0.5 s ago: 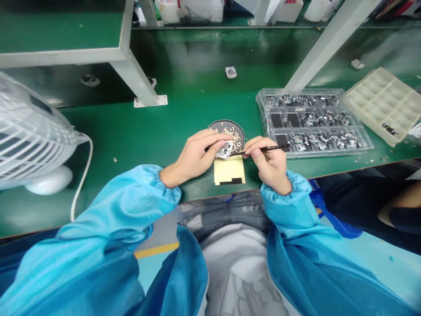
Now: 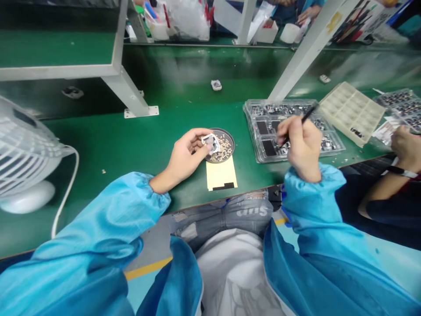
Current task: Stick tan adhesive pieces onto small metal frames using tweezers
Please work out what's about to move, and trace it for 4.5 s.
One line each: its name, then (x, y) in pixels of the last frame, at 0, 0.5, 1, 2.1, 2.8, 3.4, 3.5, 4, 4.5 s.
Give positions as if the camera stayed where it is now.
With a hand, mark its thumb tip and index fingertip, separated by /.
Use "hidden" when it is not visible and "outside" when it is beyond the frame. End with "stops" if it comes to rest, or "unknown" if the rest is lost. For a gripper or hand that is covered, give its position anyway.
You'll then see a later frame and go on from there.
black tweezers: (301, 121) (264, 101) (242, 153) (246, 150) (247, 149) (247, 149) (246, 148) (241, 153) (238, 156)
small silver-white frame: (210, 143) (201, 139) (207, 148) (220, 154) (222, 153) (222, 154) (223, 154) stops
left hand: (213, 146)/(212, 135) (206, 143)/(203, 131) (216, 148)/(211, 142) (222, 156)/(224, 146) (223, 161)/(225, 145) (224, 162)/(228, 146) (225, 162)/(227, 146) (226, 163)/(227, 150) (227, 163)/(225, 156)
right hand: (289, 120)/(276, 134) (258, 108)/(262, 105) (224, 164)/(226, 160) (226, 157)/(230, 162) (227, 156)/(232, 161) (226, 156)/(233, 162) (225, 157)/(233, 158) (222, 162)/(228, 159) (223, 164)/(230, 162)

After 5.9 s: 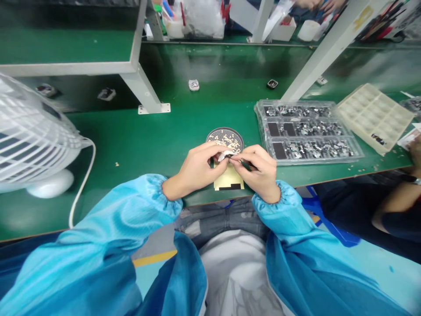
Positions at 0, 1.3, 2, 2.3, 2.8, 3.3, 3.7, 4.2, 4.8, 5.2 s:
black tweezers: (246, 163) (255, 153) (250, 164) (248, 163) (271, 162) (270, 162) (266, 162) (269, 161) (265, 159) (316, 138)
small silver-white frame: (227, 155) (204, 90) stops
small silver-white frame: (193, 85) hidden (186, 93) (185, 99) (225, 154) (230, 159) (230, 159) (232, 158) (233, 152) (233, 153)
left hand: (226, 159)/(232, 153) (199, 91)/(196, 77) (196, 98)/(183, 92) (202, 104)/(187, 92) (237, 147)/(229, 145) (234, 158)/(229, 151) (235, 158)/(229, 150) (234, 157)/(230, 149) (232, 143)/(224, 144) (235, 155)/(232, 142)
right hand: (233, 161)/(233, 157) (249, 155)/(242, 158) (235, 175)/(237, 172) (233, 176)/(237, 172) (263, 163)/(266, 161) (249, 161)/(252, 160) (246, 161)/(247, 160) (247, 161)/(249, 158) (259, 159)/(257, 160) (299, 142)/(301, 142)

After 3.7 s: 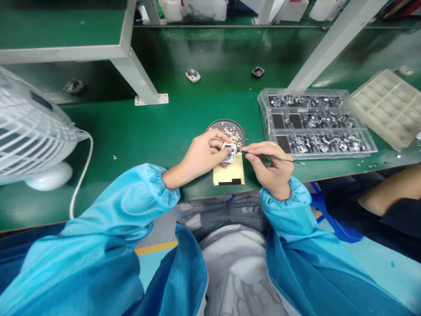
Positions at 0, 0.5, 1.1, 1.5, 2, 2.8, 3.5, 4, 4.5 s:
black tweezers: (268, 156) (271, 155) (267, 152) (324, 131) (319, 134) (258, 147) stops
small silver-white frame: (228, 153) (230, 151) (228, 145) (227, 146) (227, 154) (235, 148) (236, 150) stops
left hand: (235, 152)/(229, 144) (234, 150)/(230, 142) (232, 135)/(224, 137) (235, 149)/(232, 135) (236, 140)/(231, 146) (233, 159)/(240, 139) (238, 158)/(244, 141) (242, 162)/(244, 144) (242, 162)/(244, 146)
right hand: (246, 155)/(247, 154) (248, 155)/(250, 152) (261, 153)/(259, 154) (306, 134)/(307, 134) (302, 139)/(308, 139) (239, 153)/(241, 158) (241, 152)/(244, 159) (239, 155)/(245, 147) (237, 158)/(245, 148)

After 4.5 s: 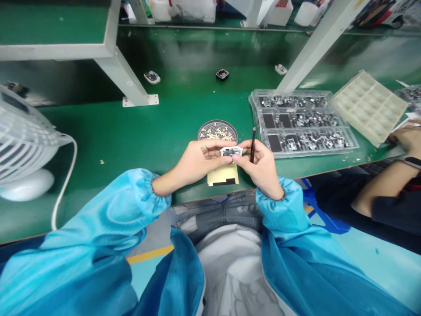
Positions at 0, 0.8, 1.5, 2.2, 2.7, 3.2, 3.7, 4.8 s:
black tweezers: (253, 147) (251, 150) (257, 149) (246, 162) (239, 144) (258, 158) (250, 150) (262, 158)
small silver-white frame: (231, 153) (231, 154) (228, 155) (222, 156) (205, 135) (179, 79) (148, 85) (148, 85)
small black frame: (222, 75) (222, 75) (222, 75) (222, 75) (222, 75) (222, 75) (204, 72) (218, 175)
left hand: (234, 162)/(237, 146) (234, 159)/(234, 155) (227, 157)/(232, 151) (224, 159)/(231, 154) (206, 135)/(212, 130) (178, 76)/(174, 75) (206, 86)/(201, 75) (223, 174)/(228, 169)
right hand: (230, 158)/(237, 148) (228, 160)/(236, 157) (238, 151)/(242, 154) (231, 161)/(231, 156) (233, 148)/(231, 147) (257, 155)/(243, 156) (240, 153)/(243, 150) (247, 164)/(251, 159)

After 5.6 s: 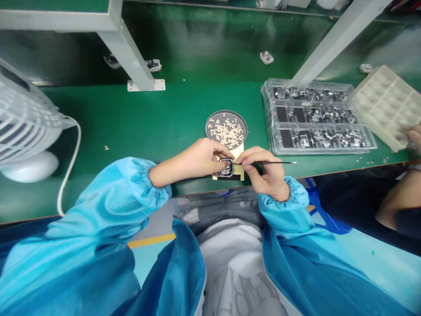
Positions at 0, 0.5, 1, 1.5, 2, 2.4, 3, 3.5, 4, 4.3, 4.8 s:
black tweezers: (264, 162) (262, 160) (266, 163) (339, 127) (318, 137) (273, 145) (258, 137) (257, 136) stops
small black frame: (226, 168) (226, 168) (227, 169) (232, 149) (227, 142) (224, 144) (231, 137) (234, 140) stops
left hand: (226, 166)/(235, 163) (226, 168)/(236, 164) (230, 170)/(237, 164) (230, 154)/(238, 143) (225, 143)/(231, 132) (235, 137)/(229, 137) (227, 147)/(236, 128) (233, 152)/(237, 130) (235, 150)/(239, 131) (240, 153)/(239, 133) (241, 152)/(239, 132)
right hand: (244, 168)/(242, 165) (243, 170)/(242, 165) (251, 171)/(253, 169) (320, 133)/(313, 129) (303, 142)/(313, 130) (263, 151)/(275, 149) (238, 143)/(241, 151) (239, 140)/(244, 152) (236, 143)/(244, 151) (236, 144)/(244, 139) (243, 142)/(245, 137)

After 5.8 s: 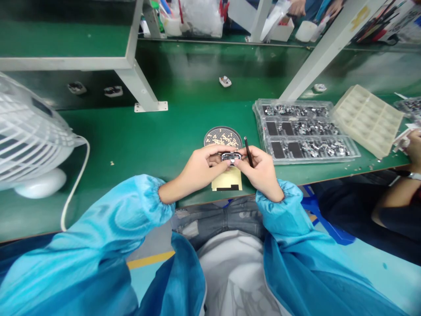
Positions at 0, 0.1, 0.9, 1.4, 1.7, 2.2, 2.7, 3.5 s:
black tweezers: (249, 153) (248, 153) (250, 155) (259, 156) (248, 161) (243, 161) (246, 149) (262, 149)
small black frame: (231, 158) (231, 158) (229, 159) (229, 159) (226, 159) (224, 159) (196, 124) hidden
small silver-white frame: (225, 82) (225, 82) (225, 82) (225, 82) (225, 82) (225, 82) (225, 82) (210, 82)
left hand: (235, 164)/(237, 151) (234, 163)/(236, 151) (229, 162)/(234, 153) (226, 161)/(234, 154) (224, 161)/(233, 153) (225, 162)/(233, 154) (195, 126)/(195, 117) (214, 89)/(208, 82)
right hand: (230, 162)/(236, 156) (231, 161)/(237, 156) (233, 159)/(236, 151) (243, 155)/(243, 155) (234, 161)/(232, 157) (231, 162)/(231, 159) (241, 150)/(237, 145) (251, 149)/(252, 146)

